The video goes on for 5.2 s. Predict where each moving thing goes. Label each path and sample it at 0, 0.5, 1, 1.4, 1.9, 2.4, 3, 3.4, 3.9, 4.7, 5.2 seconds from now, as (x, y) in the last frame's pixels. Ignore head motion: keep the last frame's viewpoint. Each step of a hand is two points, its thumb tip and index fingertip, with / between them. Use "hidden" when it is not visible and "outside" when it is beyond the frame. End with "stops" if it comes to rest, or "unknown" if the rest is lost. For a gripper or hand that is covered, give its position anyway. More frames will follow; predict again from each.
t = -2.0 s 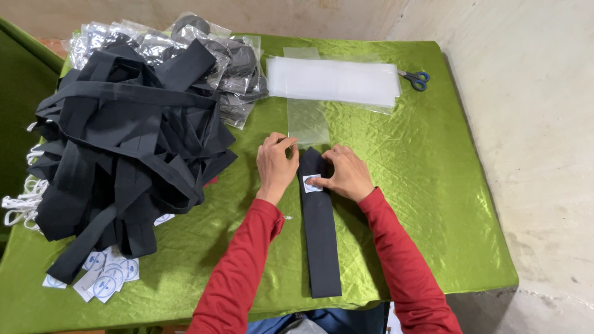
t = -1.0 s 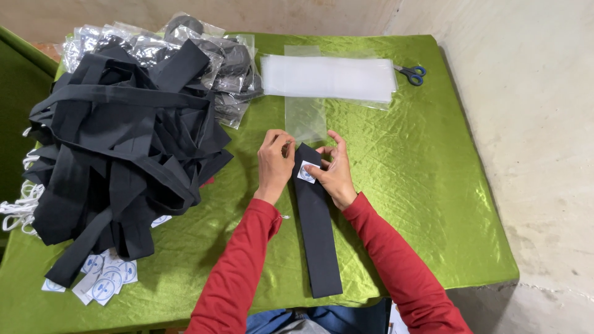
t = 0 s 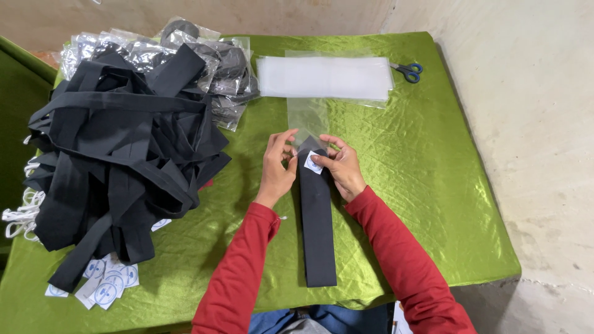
clear plastic sleeve: (307, 111) (306, 113) (304, 114) (303, 117) (295, 119) (295, 118) (299, 118) (299, 118) (299, 119) (293, 131) (291, 130)
left hand: (293, 158)/(295, 130) (293, 146)/(265, 130) (300, 154)/(283, 127) (298, 158)/(285, 129) (290, 157)/(284, 136) (289, 154)/(282, 130) (293, 158)/(285, 131) (297, 160)/(286, 133) (301, 166)/(293, 134) (304, 162)/(294, 149) (311, 169)/(275, 139)
right hand: (310, 159)/(320, 136) (306, 161)/(312, 146) (309, 159)/(332, 129) (321, 167)/(336, 135) (309, 179)/(314, 166) (317, 171)/(310, 162) (319, 168)/(328, 170) (317, 168)/(328, 168) (318, 167)/(328, 169) (314, 169)/(328, 172) (315, 175)/(332, 176)

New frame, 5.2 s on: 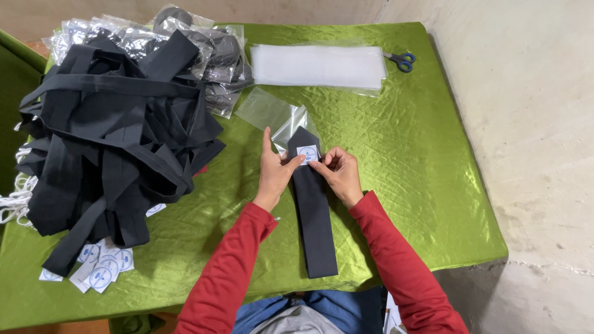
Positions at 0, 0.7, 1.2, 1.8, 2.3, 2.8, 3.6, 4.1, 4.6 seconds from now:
folded black necktie: (313, 201) (316, 209) (311, 213) (308, 207) (310, 198) (306, 193) (300, 190) (298, 190) (295, 194)
clear plastic sleeve: (286, 118) (303, 127) (296, 135) (300, 163) (303, 171) (302, 184) (298, 187) (296, 188) (294, 192)
white label with blue logo: (307, 155) (312, 162) (306, 166) (304, 158) (304, 150) (302, 146) (299, 144) (299, 147) (292, 149)
left hand: (305, 156)/(270, 127) (314, 165)/(310, 168) (301, 178)/(294, 161) (304, 213)/(291, 192) (305, 222)/(294, 200) (307, 239)/(294, 213) (300, 251)/(283, 221) (305, 278)/(302, 243) (316, 284)/(302, 246)
right hand: (310, 162)/(326, 163) (315, 184)/(328, 191) (306, 298)/(306, 259) (304, 268)/(306, 246) (324, 260)/(313, 257) (318, 257)/(314, 256) (306, 258)/(311, 244) (307, 252)/(303, 244) (287, 216)/(273, 190)

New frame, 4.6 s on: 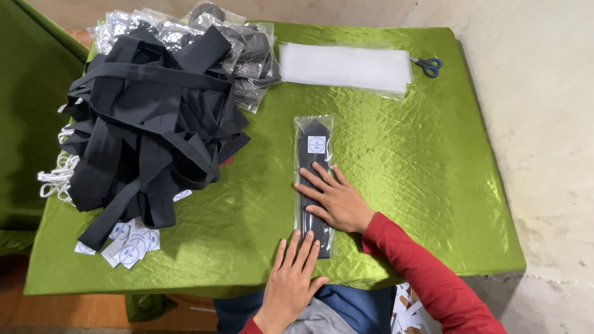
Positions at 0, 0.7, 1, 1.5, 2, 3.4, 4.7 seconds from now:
left hand: (330, 278)/(319, 240) (329, 278)/(321, 242) (297, 194)/(281, 174) (309, 150)/(288, 128) (310, 149)/(308, 138) (323, 210)/(319, 198) (299, 262)/(312, 256)
right hand: (306, 210)/(294, 184) (306, 153)/(304, 127) (331, 140)/(337, 138) (329, 141)/(331, 140) (330, 141)/(329, 130) (331, 144)/(327, 137) (309, 223)/(301, 209)

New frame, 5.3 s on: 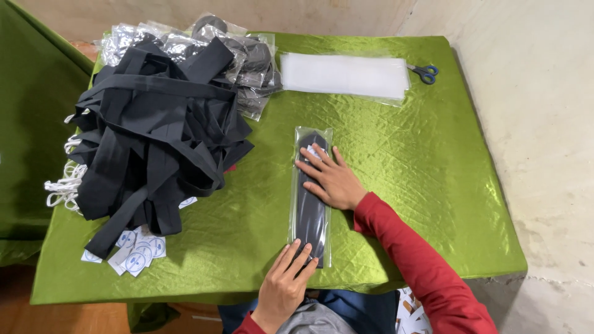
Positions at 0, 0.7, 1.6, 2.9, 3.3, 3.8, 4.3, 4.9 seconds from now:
folded black necktie: (311, 199) (311, 199) (404, 171) (449, 170) (452, 167) (461, 177) stops
clear plastic sleeve: (311, 197) (311, 197) (414, 174) (451, 173) (454, 171) (463, 182) stops
white label with blue logo: (313, 150) (313, 150) (440, 153) (469, 213) (473, 213) stops
left hand: (305, 268)/(316, 259) (303, 261)/(320, 254) (333, 263)/(333, 248) (330, 261)/(331, 250) (329, 263)/(331, 250) (158, 137)/(96, 136) (341, 205)/(351, 192) (265, 196)/(272, 182)
right hand: (304, 185)/(295, 161) (331, 165)/(334, 148) (405, 194)/(404, 190) (453, 207)/(469, 202) (450, 198)/(467, 187) (399, 208)/(409, 194) (370, 178)/(344, 165) (430, 132)/(407, 136)

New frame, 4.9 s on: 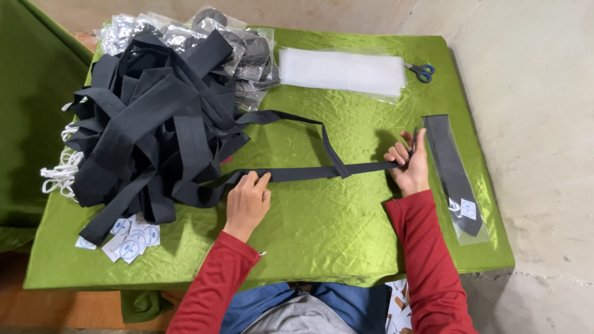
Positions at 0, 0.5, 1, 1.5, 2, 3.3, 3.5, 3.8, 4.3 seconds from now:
long black necktie: (209, 194) (209, 193) (212, 195) (212, 195) (220, 199) (208, 207) (211, 212) (217, 220) (211, 228)
long black necktie: (274, 116) (273, 119) (274, 114) (268, 131) stops
left hand: (261, 190)/(268, 176) (270, 188)/(272, 177) (281, 199)/(283, 193) (281, 202)/(284, 195) (273, 207)/(274, 197) (225, 199)/(233, 183) (240, 199)/(232, 195) (248, 206)/(234, 216) (231, 211)/(225, 224)
right hand: (424, 130)/(402, 134) (374, 143)/(386, 133) (314, 131)/(316, 128) (309, 168)/(299, 151) (389, 164)/(390, 150) (396, 165)/(395, 166) (400, 144)/(409, 145) (307, 200)/(303, 181) (379, 155)/(383, 139)

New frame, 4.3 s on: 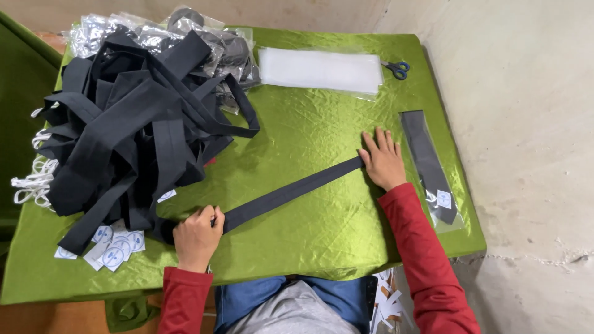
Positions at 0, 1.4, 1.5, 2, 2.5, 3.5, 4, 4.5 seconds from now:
long black necktie: (197, 229) (199, 233) (201, 231) (203, 229) (235, 220) (161, 124) (156, 209) (154, 227)
left hand: (216, 211)/(211, 225) (221, 213)/(217, 224) (222, 212)/(217, 224) (222, 211)/(214, 224) (253, 196)/(248, 216) (166, 120)/(170, 129) (161, 204)/(116, 197) (139, 221)/(147, 210)
right hand: (360, 150)/(363, 134) (367, 147)/(372, 131) (367, 147)/(371, 131) (366, 147)/(370, 132) (280, 211)/(276, 218) (418, 159)/(407, 145) (427, 149)/(437, 123) (397, 141)/(413, 126)

